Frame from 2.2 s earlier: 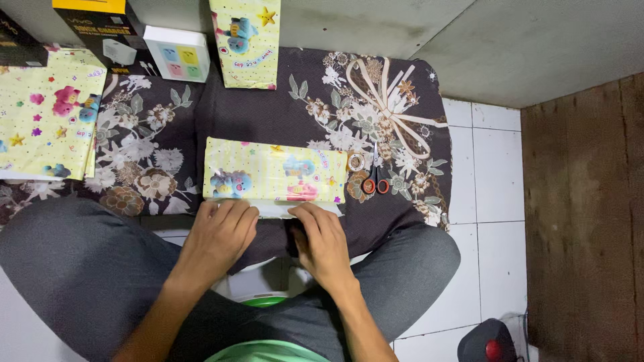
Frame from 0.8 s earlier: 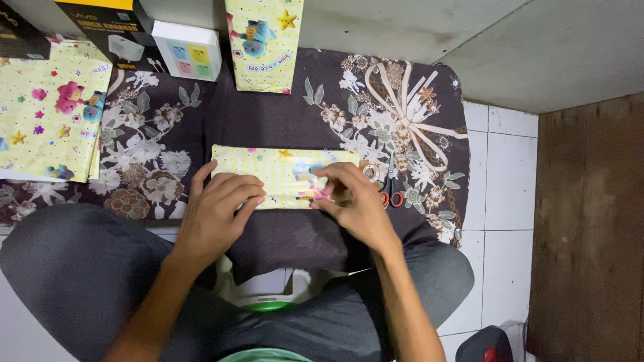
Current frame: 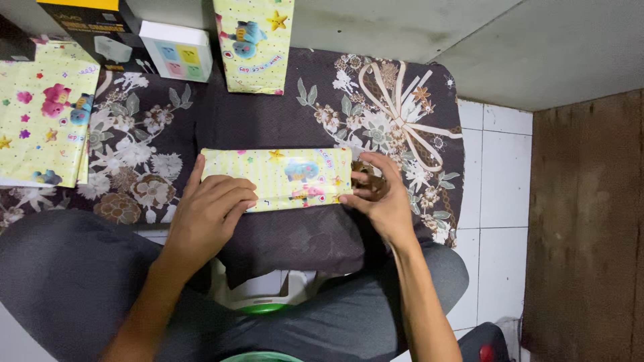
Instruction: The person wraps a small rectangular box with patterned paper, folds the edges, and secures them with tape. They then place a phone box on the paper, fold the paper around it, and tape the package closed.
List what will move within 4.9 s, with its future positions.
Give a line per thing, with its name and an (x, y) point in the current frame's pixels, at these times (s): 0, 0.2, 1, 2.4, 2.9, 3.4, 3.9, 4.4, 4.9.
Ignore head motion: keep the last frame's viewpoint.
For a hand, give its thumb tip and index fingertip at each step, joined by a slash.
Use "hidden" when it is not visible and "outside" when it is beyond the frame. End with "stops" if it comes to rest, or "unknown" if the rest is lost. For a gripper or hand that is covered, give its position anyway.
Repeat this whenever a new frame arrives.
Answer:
left hand: (249, 205)/(251, 202) (249, 205)/(252, 200) (262, 227)/(270, 202) stops
right hand: (343, 199)/(357, 158) (345, 196)/(364, 159) (346, 194)/(366, 165) (286, 197)/(285, 194) (287, 197)/(287, 191) (283, 200)/(286, 192) (283, 196)/(297, 179) (290, 188)/(301, 181) (287, 198)/(296, 179)

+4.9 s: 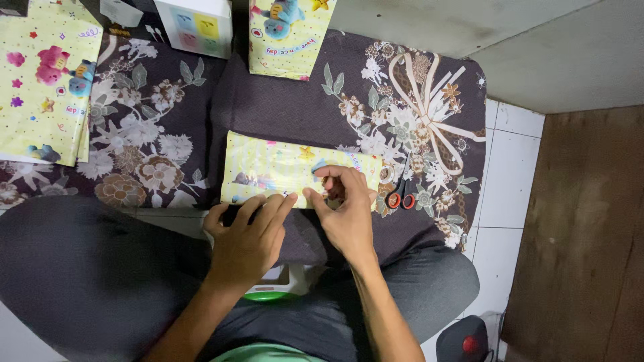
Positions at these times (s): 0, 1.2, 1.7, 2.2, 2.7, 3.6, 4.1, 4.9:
left hand: (280, 221)/(291, 197) (232, 184)/(231, 189) (230, 185)/(227, 191) (228, 186)/(227, 192) (230, 183)/(230, 187) (233, 162)/(233, 167) (224, 139)/(230, 141) (231, 189)/(230, 186)
right hand: (306, 192)/(318, 174) (305, 198)/(315, 186) (339, 191)/(377, 166) (354, 192)/(372, 173) (366, 184)/(366, 178) (371, 177)/(364, 176) (371, 166)/(364, 169) (355, 198)/(372, 176)

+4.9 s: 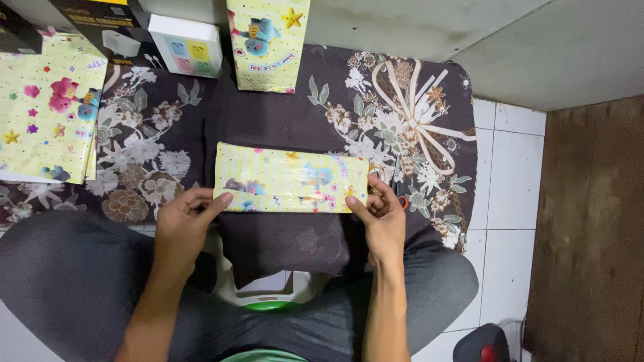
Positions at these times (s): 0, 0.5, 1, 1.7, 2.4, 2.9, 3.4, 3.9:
flat package in yellow patterned wrapping paper: (291, 180) (291, 178) (294, 180) (302, 183) (316, 180) (309, 179) stops
small yellow tape roll: (376, 174) (376, 174) (376, 174) (385, 177) (389, 168) (364, 184) (349, 206) (351, 198)
left hand: (228, 199)/(228, 196) (221, 193)/(225, 192) (197, 187)/(196, 175) (388, 198)/(390, 185) (370, 201)/(374, 184) (349, 188)/(368, 150) (335, 200)/(340, 191) (343, 189)/(347, 178)
right hand: (349, 201)/(366, 178) (351, 199)/(365, 179) (373, 194)/(382, 177) (403, 185)/(405, 173) (404, 173)/(409, 169) (389, 186)/(393, 175) (365, 208)/(375, 195) (365, 208)/(377, 188)

